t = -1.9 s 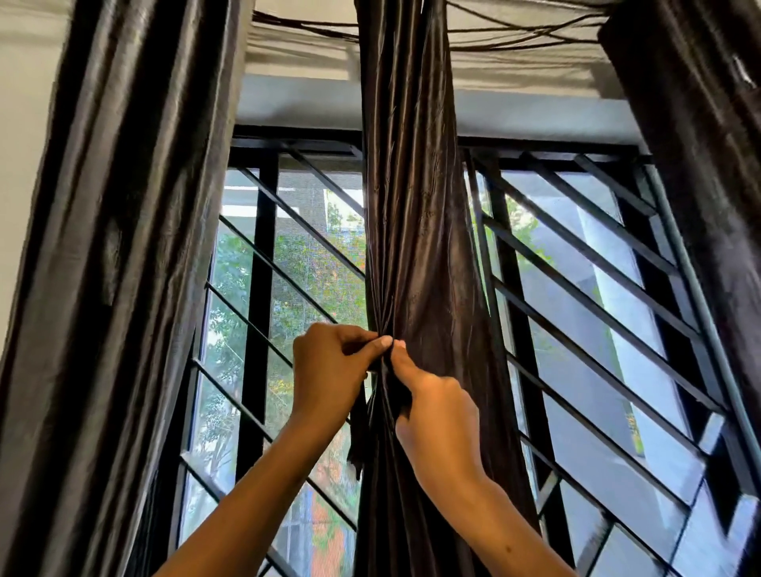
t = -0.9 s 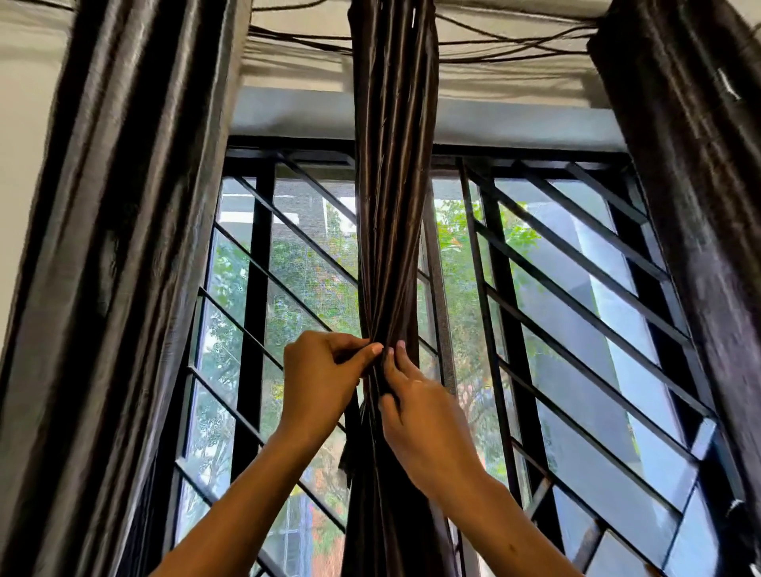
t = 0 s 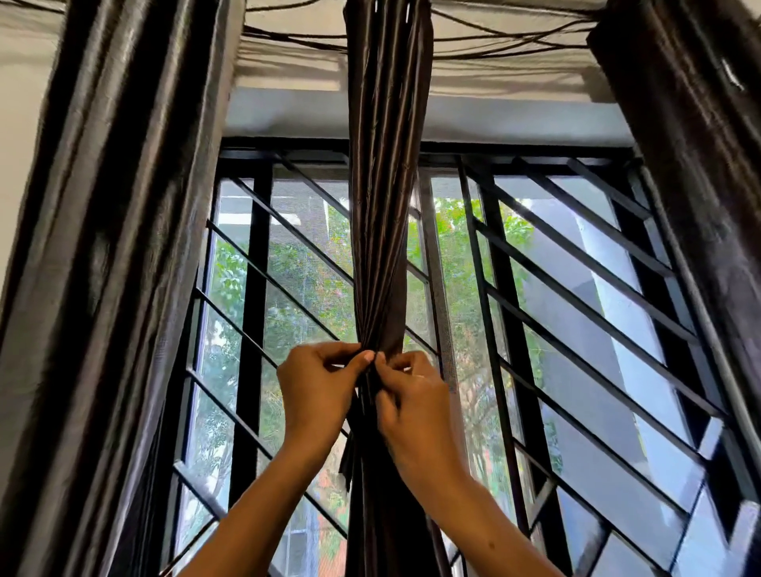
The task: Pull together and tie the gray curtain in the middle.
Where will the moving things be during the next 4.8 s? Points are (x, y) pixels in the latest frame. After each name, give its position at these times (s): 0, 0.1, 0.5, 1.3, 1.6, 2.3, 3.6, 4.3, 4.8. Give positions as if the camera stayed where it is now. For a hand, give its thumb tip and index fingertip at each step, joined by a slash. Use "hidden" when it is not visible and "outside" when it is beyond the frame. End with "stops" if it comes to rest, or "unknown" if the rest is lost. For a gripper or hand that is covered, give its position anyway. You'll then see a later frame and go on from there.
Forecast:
dark brown curtain: (380, 292) (380, 293) (381, 297) (390, 301) (386, 298) (374, 298) (401, 288) (424, 278) (402, 271)
dark fabric tie strap: (350, 452) (346, 449) (339, 427) hidden hidden (328, 430) (417, 345) (437, 316) (412, 331)
left hand: (372, 348)/(363, 342) (372, 347)/(365, 343) (375, 355)/(366, 350) (383, 352)/(376, 347) (399, 349)/(392, 350) (377, 363)/(365, 355) (390, 337)/(388, 345) (429, 329)/(425, 320) (418, 336)/(416, 330)
right hand: (381, 383)/(361, 355) (381, 390)/(361, 357) (413, 360)/(411, 353) (400, 377)/(389, 347) (374, 420)/(374, 390) (386, 405)/(382, 405) (396, 354)/(398, 344) (452, 304)/(481, 295) (416, 353)/(408, 320)

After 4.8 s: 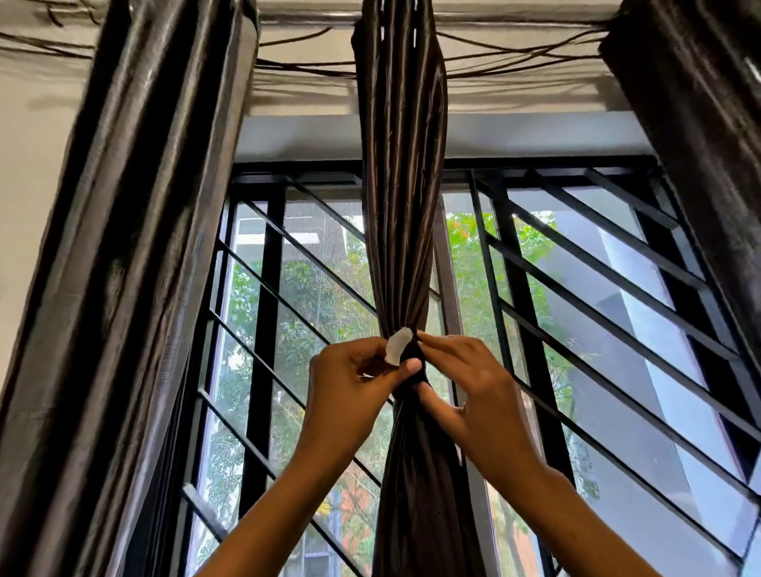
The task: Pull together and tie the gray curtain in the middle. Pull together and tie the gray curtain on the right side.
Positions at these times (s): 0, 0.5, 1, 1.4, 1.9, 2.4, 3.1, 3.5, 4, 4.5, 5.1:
dark brown curtain: (402, 292) (410, 300) (419, 291) (412, 298) (414, 297) (406, 298) (391, 309) (395, 308) (406, 309) (536, 93) (536, 93)
dark fabric tie strap: (413, 355) (418, 368) (428, 358) (423, 367) (420, 369) (417, 372) (392, 379) (400, 386) (404, 386) (420, 377) hidden
left hand: (419, 360)/(417, 353) (410, 348)/(404, 351) (422, 340)/(411, 337) (417, 339)/(409, 333) (414, 341)/(402, 340) (411, 340)/(401, 340) (362, 354)/(353, 360) (355, 364)/(347, 375) (375, 371)/(361, 367) (537, 297)/(528, 295) outside
right hand: (417, 378)/(411, 343) (421, 388)/(433, 341) (450, 358)/(445, 348) (432, 360)/(427, 355) (435, 370)/(444, 378) (420, 371)/(435, 374) (441, 414)/(438, 422) (453, 420)/(451, 423) (462, 421)/(451, 419) (645, 334)/(628, 335) outside

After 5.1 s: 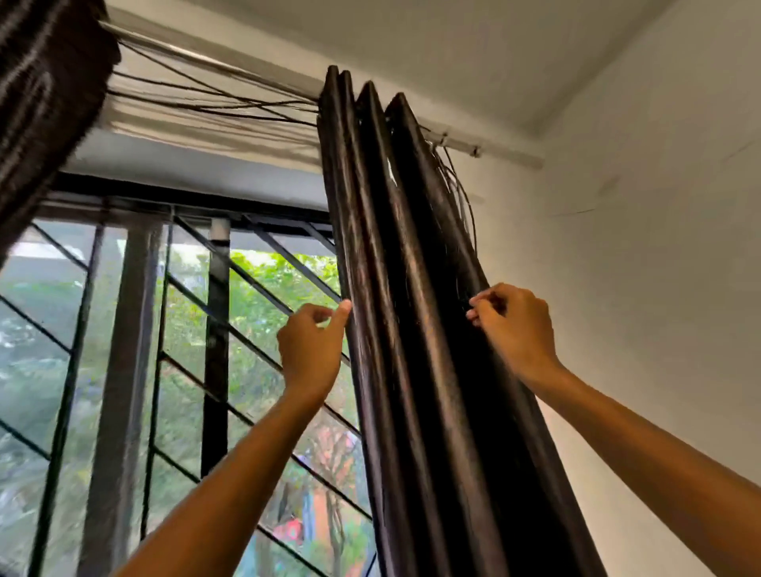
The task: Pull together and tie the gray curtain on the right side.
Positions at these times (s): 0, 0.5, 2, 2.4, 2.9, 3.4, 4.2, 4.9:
dark brown curtain: (438, 351) (431, 325) (414, 303) (416, 291) (386, 289) (289, 282) (315, 285) (324, 442)
left hand: (342, 296)/(331, 311) (383, 273)/(366, 280) (364, 236)/(358, 249) (378, 249)/(374, 249) (356, 252)/(352, 251) (263, 231)/(251, 224) (301, 275)/(287, 266) (283, 523)/(280, 517)
right hand: (477, 298)/(468, 304) (385, 284)/(400, 282) (374, 263)/(355, 259) (416, 258)/(420, 235) (398, 255)/(391, 238) (281, 241)/(268, 225) (323, 272)/(314, 257) (322, 474)/(321, 452)

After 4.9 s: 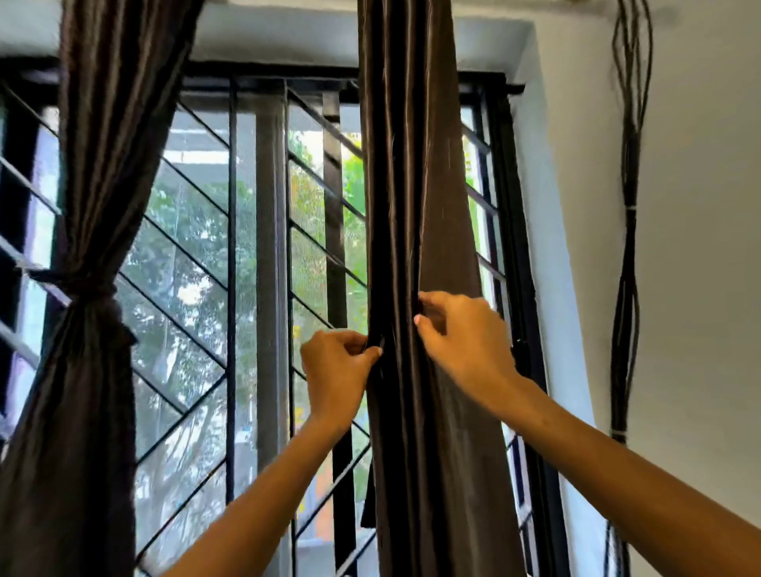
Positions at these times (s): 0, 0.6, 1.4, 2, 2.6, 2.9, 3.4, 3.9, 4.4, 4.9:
dark brown curtain: (422, 297) (464, 359) (457, 392) (419, 407) (415, 406) (418, 410) (422, 417) (417, 422) (415, 421) (418, 415)
dark fabric tie strap: (369, 500) (369, 500) (325, 547) (281, 562) (228, 559) (240, 569) (237, 562) outside stops
left hand: (381, 350)/(379, 345) (444, 473)/(447, 454) (369, 456)/(361, 454) (322, 461)/(312, 449) (294, 454)/(287, 445) (308, 455)/(305, 447) (304, 460)/(296, 450) (314, 460)/(311, 451) (311, 452)/(316, 447) (315, 455)/(317, 447)
right hand: (415, 314)/(415, 299) (430, 428)/(443, 411) (420, 472)/(424, 444) (328, 521)/(324, 468) (330, 461)/(355, 430) (326, 511)/(319, 461) (339, 465)/(413, 417) (335, 509)/(322, 433) (334, 487)/(356, 435) (343, 518)/(322, 440)

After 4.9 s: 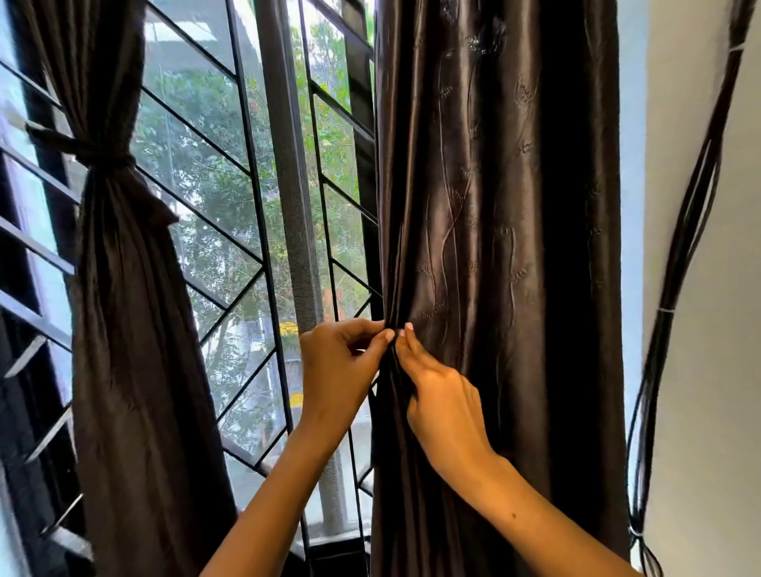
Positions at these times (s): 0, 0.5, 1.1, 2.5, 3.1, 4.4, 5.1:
dark brown curtain: (499, 285) (502, 277) (502, 269) (502, 264) (486, 269) (464, 273) (475, 275)
left hand: (390, 329)/(391, 322) (376, 330)/(373, 325) (387, 329)/(390, 327) (389, 328)/(384, 323) (401, 327)/(394, 323) (410, 334)/(405, 326) (415, 330)/(409, 323)
right hand: (422, 385)/(393, 316) (415, 343)/(489, 294) (406, 374)/(388, 322) (436, 348)/(429, 317) (427, 357)/(418, 318) (452, 331)/(463, 302) (434, 347)/(436, 309)

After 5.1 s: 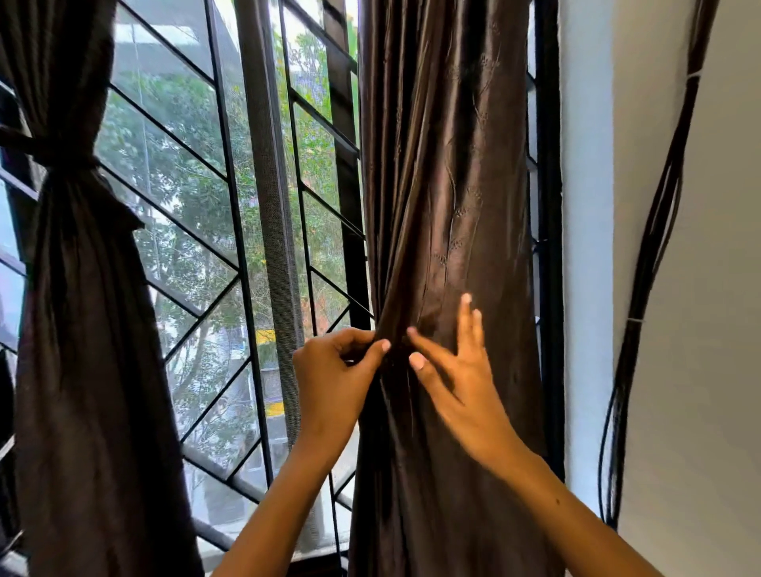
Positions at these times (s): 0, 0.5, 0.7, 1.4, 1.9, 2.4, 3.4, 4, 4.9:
dark brown curtain: (449, 285) (405, 285) (413, 287) (416, 287) (407, 287) (436, 268) (445, 275) (443, 293) (455, 294)
dark fabric tie strap: hidden hidden (356, 462) hidden hidden (393, 439) (497, 383) (477, 374) (453, 335)
left hand: (389, 340)/(383, 333) (396, 344)/(391, 338) (402, 346)/(393, 338) (395, 341)/(391, 336) (407, 340)/(401, 339) (425, 347)/(402, 351) (427, 345)/(422, 345) (450, 367)/(443, 347) (445, 329)/(434, 335)
right hand: (407, 357)/(411, 319) (425, 385)/(398, 326) (396, 394)/(383, 342) (445, 367)/(434, 321) (407, 401)/(390, 352) (438, 355)/(455, 303) (461, 350)/(481, 336) (477, 373)/(483, 349) (432, 414)/(446, 372)

